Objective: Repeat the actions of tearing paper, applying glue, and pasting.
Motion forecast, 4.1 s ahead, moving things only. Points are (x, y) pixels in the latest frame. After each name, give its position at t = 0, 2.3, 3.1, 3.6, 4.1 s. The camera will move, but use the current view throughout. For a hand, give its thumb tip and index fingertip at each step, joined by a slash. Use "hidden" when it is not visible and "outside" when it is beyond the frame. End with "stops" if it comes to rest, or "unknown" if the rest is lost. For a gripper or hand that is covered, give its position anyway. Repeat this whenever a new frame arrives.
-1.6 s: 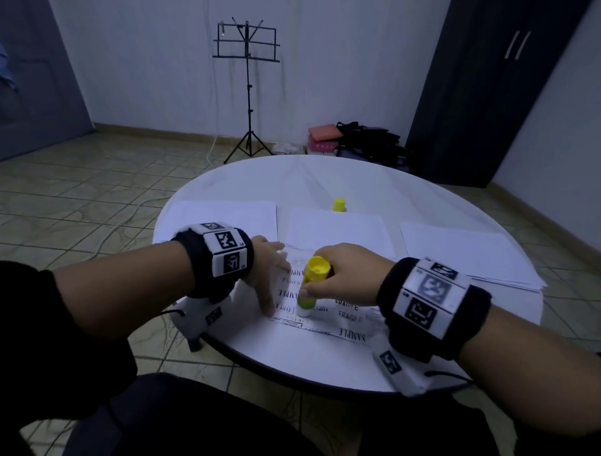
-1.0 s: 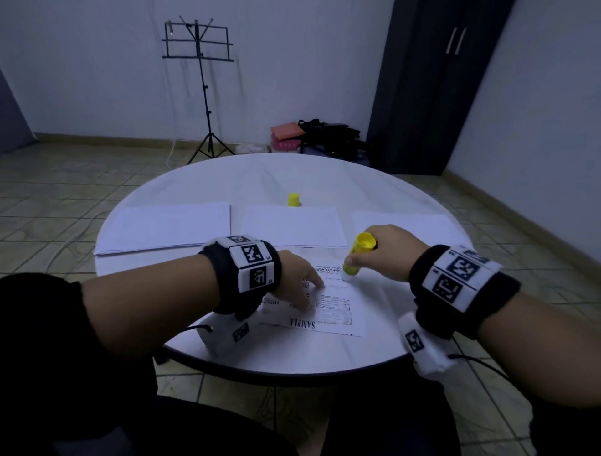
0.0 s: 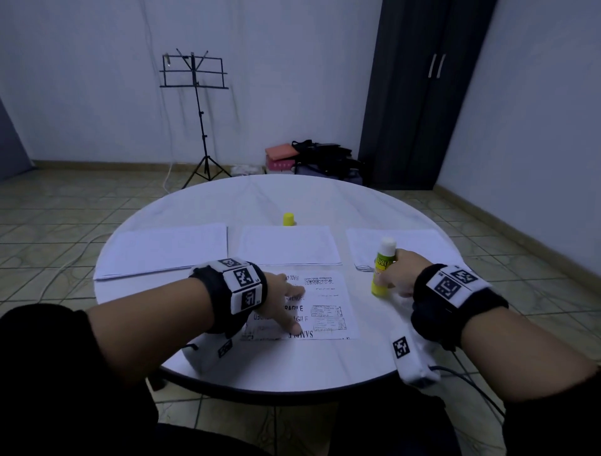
left hand: (302, 331)/(302, 284) (144, 261)/(142, 212) (134, 231)/(126, 209) (127, 226)/(130, 220) (142, 234)/(128, 242)
right hand: (377, 282)/(379, 271) (186, 263)/(193, 265) (196, 265)/(198, 270) unknown

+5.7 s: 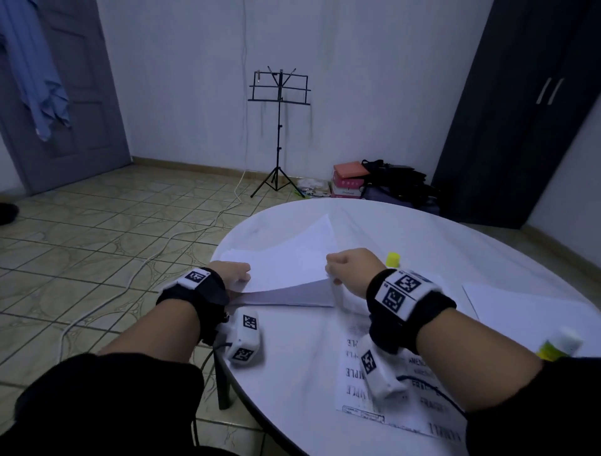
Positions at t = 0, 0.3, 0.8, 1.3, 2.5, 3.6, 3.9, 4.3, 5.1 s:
blank white paper sheet: (285, 263) (336, 271) (438, 385) (437, 393) (437, 392) (441, 391) (436, 392) (425, 389) (425, 389)
left hand: (248, 267)/(246, 269) (277, 278)/(284, 254) (353, 371)/(362, 355) (357, 386)/(365, 372) (355, 386)/(362, 371) (356, 385)/(363, 370) (354, 385)/(360, 366) (442, 397)/(421, 345) (348, 405)/(355, 326)
right hand: (335, 271)/(331, 278) (395, 296)/(398, 253) (508, 437)/(535, 429) (509, 446)/(536, 450) (516, 450)/(539, 450) (517, 451)/(544, 448) (512, 446)/(503, 390) (518, 449)/(493, 392) (431, 433)/(399, 382)

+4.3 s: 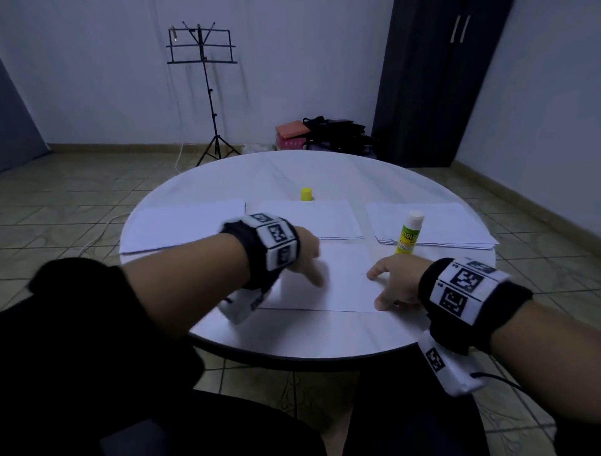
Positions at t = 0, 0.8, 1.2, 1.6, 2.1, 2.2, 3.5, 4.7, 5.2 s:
blank white paper sheet: (329, 277) (329, 277) (329, 277) (329, 277) (329, 277) (329, 277) (308, 214) (303, 188) (303, 188)
left hand: (325, 282)/(317, 251) (253, 306)/(264, 249) (251, 309)/(264, 249) (252, 303)/(261, 235) (268, 269)/(264, 223) (257, 265)/(262, 229) (275, 217)/(268, 203) (378, 216)/(370, 198) unknown
right hand: (376, 303)/(368, 273) (314, 307)/(296, 281) (327, 302)/(317, 249) (379, 312)/(364, 268) (378, 309)/(360, 279) (379, 307)/(359, 274) (350, 228)/(357, 219) (445, 235)/(447, 244) unknown

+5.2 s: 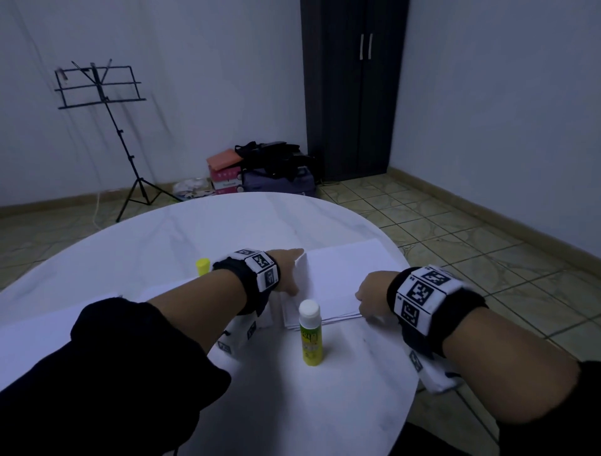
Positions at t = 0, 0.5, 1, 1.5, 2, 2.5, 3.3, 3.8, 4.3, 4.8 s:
yellow glue stick: (311, 333) (311, 333) (311, 333) (307, 339) (293, 345) (128, 361) (228, 340) (66, 434) outside (245, 355)
blank white paper sheet: (340, 284) (335, 281) (330, 274) (243, 305) (191, 418) (176, 435) stops

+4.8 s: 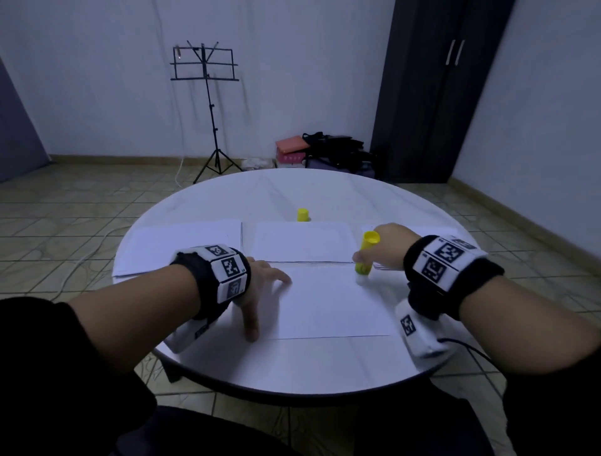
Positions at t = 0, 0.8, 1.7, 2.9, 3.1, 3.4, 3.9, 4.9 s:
yellow glue stick: (366, 257) (404, 261) (413, 268) stops
blank white paper sheet: (180, 242) (180, 242) (180, 242) (188, 246) (188, 244) (186, 239) (188, 237) (314, 291)
left hand: (254, 338)/(288, 281) (254, 338)/(267, 274) (215, 289)/(215, 264) (154, 257)/(151, 202) (149, 236)/(133, 240) (147, 235)/(147, 236) (148, 243)/(148, 245) (266, 315)/(275, 298)
right hand: (351, 258)/(373, 257) (405, 277)/(404, 267) (297, 299)/(321, 306) (195, 271)/(203, 268) (194, 269)/(208, 266) (173, 269)/(210, 247) (220, 243)/(224, 241) (370, 314)/(391, 314)

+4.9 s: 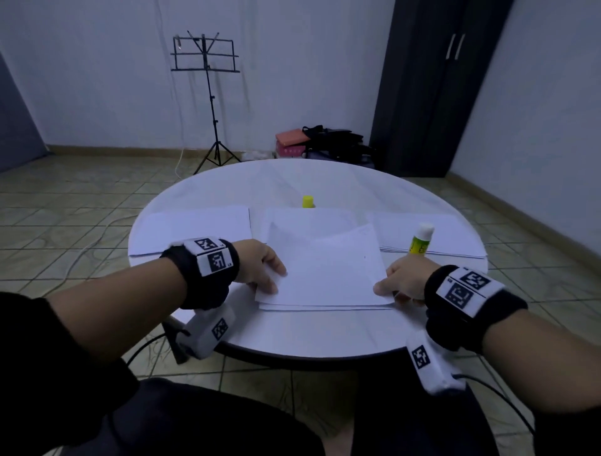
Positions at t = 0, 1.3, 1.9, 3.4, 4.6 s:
left hand: (277, 291)/(285, 276) (278, 302)/(280, 282) (277, 304)/(278, 284) (282, 305)/(277, 264) (266, 316)/(268, 267)
right hand: (375, 289)/(395, 288) (382, 295)/(396, 296) (387, 300)/(394, 297) (378, 309)/(362, 266) (296, 307)/(283, 280)

